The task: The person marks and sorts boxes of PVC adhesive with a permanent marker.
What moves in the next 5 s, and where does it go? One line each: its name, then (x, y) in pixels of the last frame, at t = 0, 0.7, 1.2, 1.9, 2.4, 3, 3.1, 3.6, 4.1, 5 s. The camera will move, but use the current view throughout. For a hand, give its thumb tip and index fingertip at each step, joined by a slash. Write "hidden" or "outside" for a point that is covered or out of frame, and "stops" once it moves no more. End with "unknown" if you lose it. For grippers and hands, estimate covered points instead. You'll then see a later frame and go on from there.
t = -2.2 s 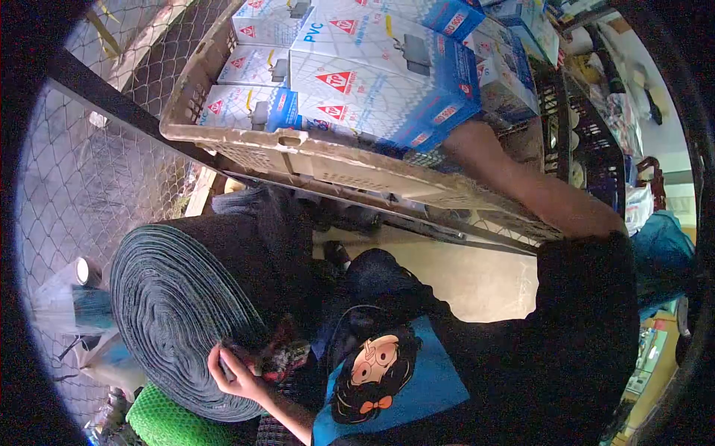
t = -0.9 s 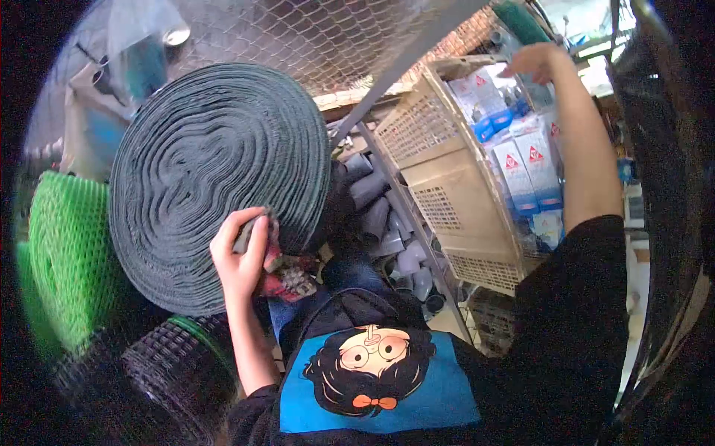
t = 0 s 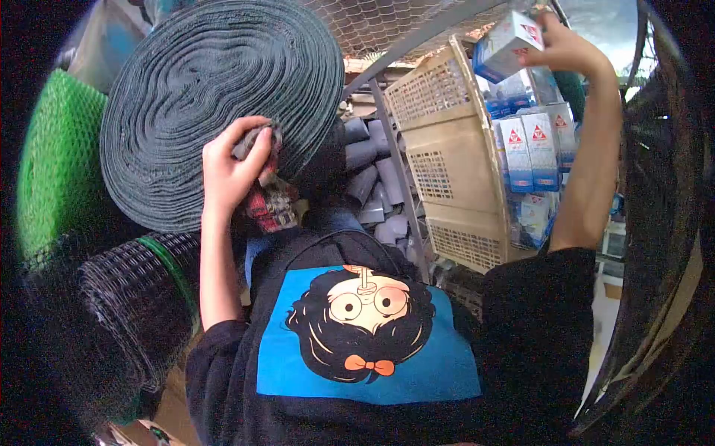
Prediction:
gray and red cleaning rag: (268, 187) (279, 234) (384, 220) (360, 233) (370, 246) (312, 230) (320, 223) (369, 230) (338, 210) (360, 203)
white and blue PVC box: (508, 47) (416, 214) (415, 219) (410, 214) (406, 238) (405, 212) (402, 210) (422, 238) (415, 231) (416, 231)
left hand: (265, 134)/(263, 124) (382, 198)/(377, 180) (390, 212)/(391, 203) (381, 228)/(380, 214) (386, 243)/(385, 230) (400, 251)/(405, 236) (399, 253)/(405, 237) (382, 208)/(385, 196) (400, 231)/(409, 219) (382, 191)/(372, 181)
right hand: (525, 52)/(527, 13) (438, 166)/(388, 145) (433, 167)/(379, 157) (417, 241)/(426, 140) (403, 252)/(405, 158) (401, 243)/(413, 151) (397, 227)/(411, 140) (417, 184)/(384, 200) (412, 161)/(387, 177) (401, 176)/(382, 183)

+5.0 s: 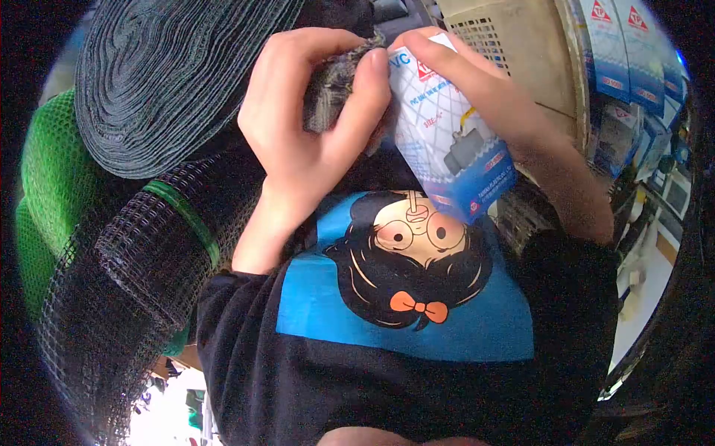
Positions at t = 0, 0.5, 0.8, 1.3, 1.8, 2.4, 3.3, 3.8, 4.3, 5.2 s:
gray and red cleaning rag: (335, 89) (336, 113) (330, 119) (397, 203) (400, 179) (297, 123) (314, 123) (304, 131) (293, 129) (307, 104)
white and blue PVC box: (449, 128) (451, 96) (450, 92) (446, 135) (437, 139) (452, 84) (422, 75) (419, 75) (418, 70) (419, 59)
left hand: (375, 64)/(351, 51) (446, 171)/(450, 153) (445, 209)/(457, 197) (429, 164)/(432, 151) (428, 149)/(414, 126) (422, 166)/(420, 145) (423, 156)/(436, 133) (428, 161)/(445, 141) (422, 157)/(440, 135) (415, 142)/(426, 125)
right hand: (412, 39)/(389, 54) (468, 8)/(420, 33) (470, 8)/(413, 33) (462, 16)/(397, 41) (452, 20)/(391, 52) (472, 7)/(407, 18) (464, 23)/(406, 32) (469, 22)/(405, 30) (476, 18)/(414, 24) (486, 2)/(431, 3)

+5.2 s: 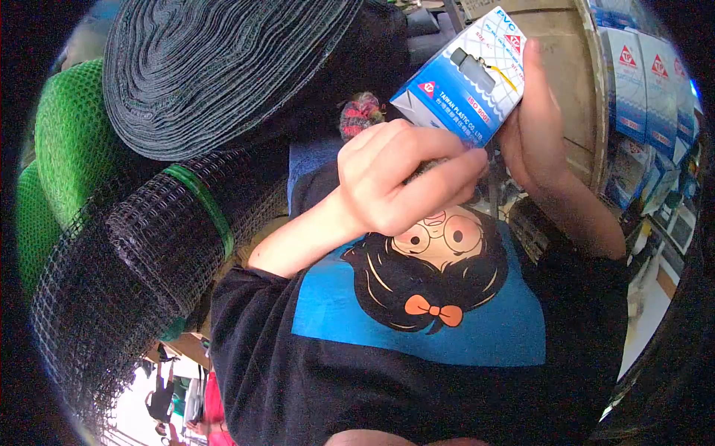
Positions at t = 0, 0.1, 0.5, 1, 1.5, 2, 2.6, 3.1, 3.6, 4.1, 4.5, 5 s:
gray and red cleaning rag: (362, 117) (359, 114) (324, 110) (360, 125) (403, 114) (352, 116) (303, 98) (345, 131) (310, 125) (353, 159) (355, 122) (463, 28)
white and blue PVC box: (464, 87) (461, 89) (475, 95) (474, 96) (479, 61) (467, 75) (440, 141) (433, 164) (424, 185) (410, 166) (459, 137) (673, 224)
left hand: (455, 167)/(473, 155) (453, 170)/(474, 160) (422, 130)/(429, 117) (461, 197)/(473, 174) (420, 98)/(414, 81) (450, 132)/(455, 118) (416, 86)/(420, 67) (438, 173)/(436, 160) (423, 133)/(418, 117) (442, 238)/(443, 226) (385, 133)/(391, 110) (479, 32)/(481, 27)
right hand: (532, 43)/(480, 35) (522, 46)/(471, 38) (510, 51)/(459, 47) (510, 48)/(466, 45) (554, 41)/(521, 21) (524, 44)/(498, 21) (452, 84)/(432, 74) (436, 82)/(410, 115) (431, 68)/(398, 135) (401, 119)/(402, 135) (444, 147)/(430, 98) unknown

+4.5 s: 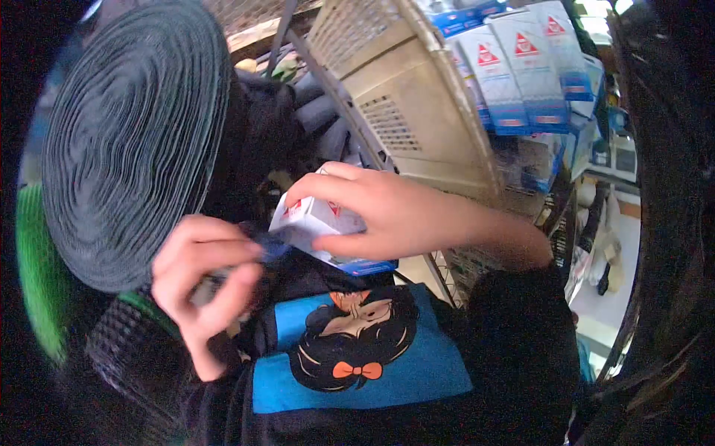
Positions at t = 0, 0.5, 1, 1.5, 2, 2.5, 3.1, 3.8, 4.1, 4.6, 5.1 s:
gray and red cleaning rag: (229, 273) (305, 126) (305, 98) (289, 101) (263, 122) (254, 125) (258, 124) (256, 120) (257, 120) (258, 118) (237, 83)
white and blue PVC box: (333, 234) (601, 201) hidden hidden hidden hidden hidden hidden hidden hidden hidden
white and blue PVC box with handwriting: hidden hidden outside outside outside outside outside outside outside outside (575, 100)
left hand: (257, 270)/(253, 253) (325, 120)/(326, 113) (326, 147)/(329, 137) (327, 161)/(331, 151) (310, 175)/(308, 158) (309, 173)/(302, 158) (311, 175)/(305, 158) (312, 168)/(305, 153) (311, 168)/(304, 152) (312, 169)/(305, 154) (288, 26)/(297, 17)
right hand: (322, 249)/(297, 207) (618, 213)/(643, 175) (494, 182)/(506, 152) (509, 177)/(512, 170) (565, 189)/(577, 191) outside (411, 5)/outside outside outside outside unknown

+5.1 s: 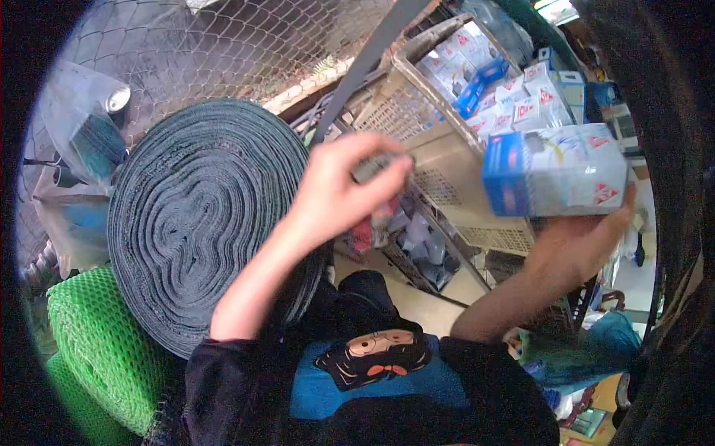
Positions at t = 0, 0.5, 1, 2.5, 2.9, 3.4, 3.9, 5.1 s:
gray and red cleaning rag: (374, 206) (398, 213) (335, 201) (407, 223) (365, 225) (370, 230) (374, 235) (420, 229)
white and blue PVC box with handwriting: (555, 171) (453, 247) (452, 257) (456, 277) (480, 248) (453, 251) (467, 231) (431, 242)
left hand: (400, 169)/(397, 157) (414, 202)/(421, 176) (443, 227)/(450, 207) (434, 237)/(449, 221) (448, 265)/(464, 251) (442, 248)/(450, 232) (450, 282)/(460, 266) (429, 216)/(437, 197)
right hand: (633, 209)/(627, 170) (527, 192)/(463, 161) (532, 206)/(470, 187) (529, 218)/(469, 189) (548, 213)/(495, 187) (506, 202)/(450, 185) (514, 194)/(473, 184) (465, 209)/(428, 193)

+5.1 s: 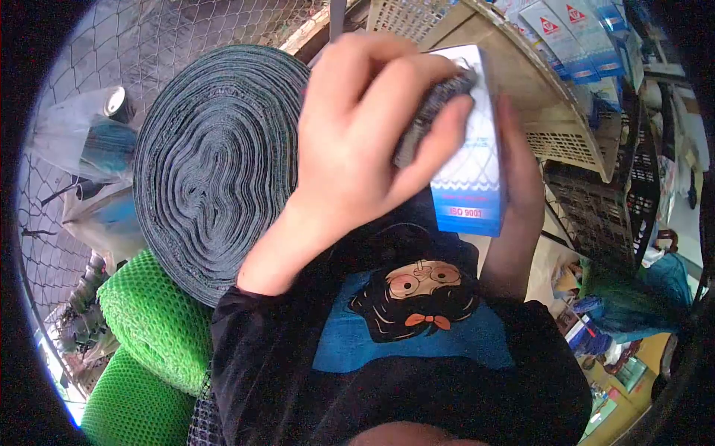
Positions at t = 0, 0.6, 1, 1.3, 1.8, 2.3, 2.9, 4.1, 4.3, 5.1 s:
gray and red cleaning rag: (430, 117) (422, 156) (407, 143) (389, 130) (344, 95) (359, 115) (448, 189) (420, 136) (438, 165) (408, 125)
white and blue PVC box with handwriting: (465, 143) (481, 127) (476, 154) (512, 127) (492, 131) (526, 115) (483, 160) (477, 172) (476, 167) (489, 150)
left hand: (441, 99)/(442, 67) (477, 177)/(495, 153) (435, 112)/(432, 79) (483, 180)/(506, 167) (448, 136)/(478, 116) (466, 181)/(493, 157) (467, 159)/(488, 138) (450, 126)/(456, 94) (464, 145)/(482, 117) (435, 120)/(440, 93)
right hand: (500, 95)/(448, 80) (528, 97)/(476, 82) (523, 105)/(480, 78) (572, 106)/(517, 86) (532, 125)/(530, 79) (560, 118)/(565, 83) (516, 163)/(483, 85) (533, 98)/(471, 80) (536, 98)/(471, 79) (456, 228)/(498, 81)

